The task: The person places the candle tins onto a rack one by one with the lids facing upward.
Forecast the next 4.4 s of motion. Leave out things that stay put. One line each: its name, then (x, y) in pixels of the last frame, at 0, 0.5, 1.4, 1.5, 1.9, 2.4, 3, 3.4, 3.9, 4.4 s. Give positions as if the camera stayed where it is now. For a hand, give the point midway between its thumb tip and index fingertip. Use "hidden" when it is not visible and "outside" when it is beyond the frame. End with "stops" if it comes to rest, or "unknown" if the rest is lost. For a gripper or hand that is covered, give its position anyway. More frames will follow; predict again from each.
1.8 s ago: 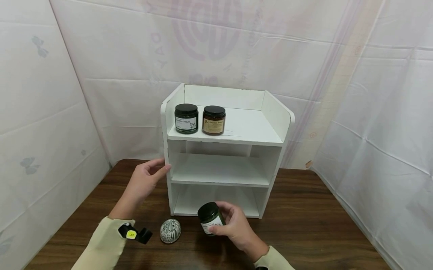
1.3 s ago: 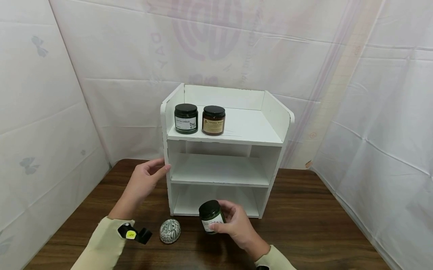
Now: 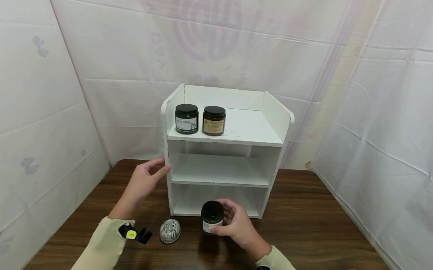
green glass candle jar with black lid and white label: (212, 218) (217, 212) (223, 204) (225, 202) (228, 198) (231, 195) (237, 187) (239, 181) (240, 173) (242, 163)
right hand: (205, 216) (210, 211) (217, 202) (218, 200) (221, 196) (224, 193) (230, 187) (232, 180) (234, 171) (236, 162)

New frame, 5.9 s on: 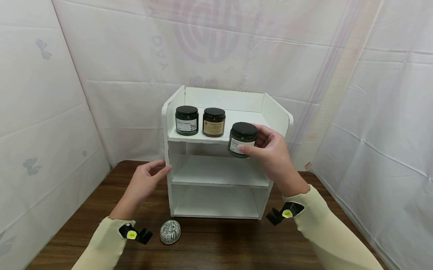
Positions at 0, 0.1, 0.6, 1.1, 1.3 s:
green glass candle jar with black lid and white label: (242, 140) (242, 138) (243, 132) (243, 127) (243, 125)
right hand: (236, 138) (236, 136) (235, 129) (236, 124) (236, 123)

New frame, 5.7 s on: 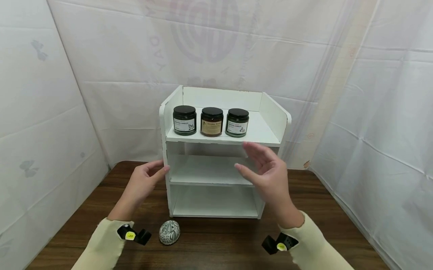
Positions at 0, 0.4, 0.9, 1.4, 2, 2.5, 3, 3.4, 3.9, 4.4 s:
right hand: (237, 157) (220, 182) (203, 203) (189, 216) (175, 226) (164, 228) (160, 229) stops

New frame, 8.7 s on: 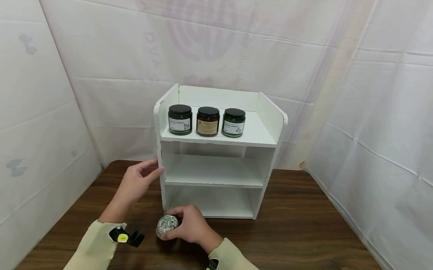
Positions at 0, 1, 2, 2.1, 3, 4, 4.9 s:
round patterned candle tin: (167, 227) (170, 219) (169, 216) (170, 215) (173, 211) (175, 208) (179, 207)
right hand: (157, 228) (160, 219) (160, 214) (160, 213) (164, 210) (167, 209) (170, 207)

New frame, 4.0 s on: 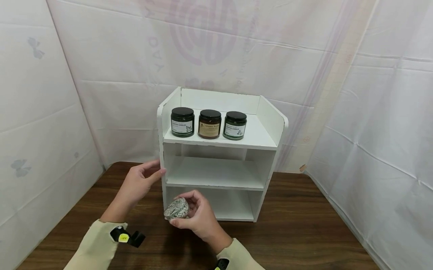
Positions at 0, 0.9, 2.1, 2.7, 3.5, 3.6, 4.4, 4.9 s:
round patterned candle tin: (177, 209) (181, 208) (179, 210) (180, 211) (189, 211) (190, 210) (207, 199) (212, 195)
right hand: (168, 210) (172, 208) (169, 208) (172, 211) (180, 211) (182, 210) (200, 198) (205, 195)

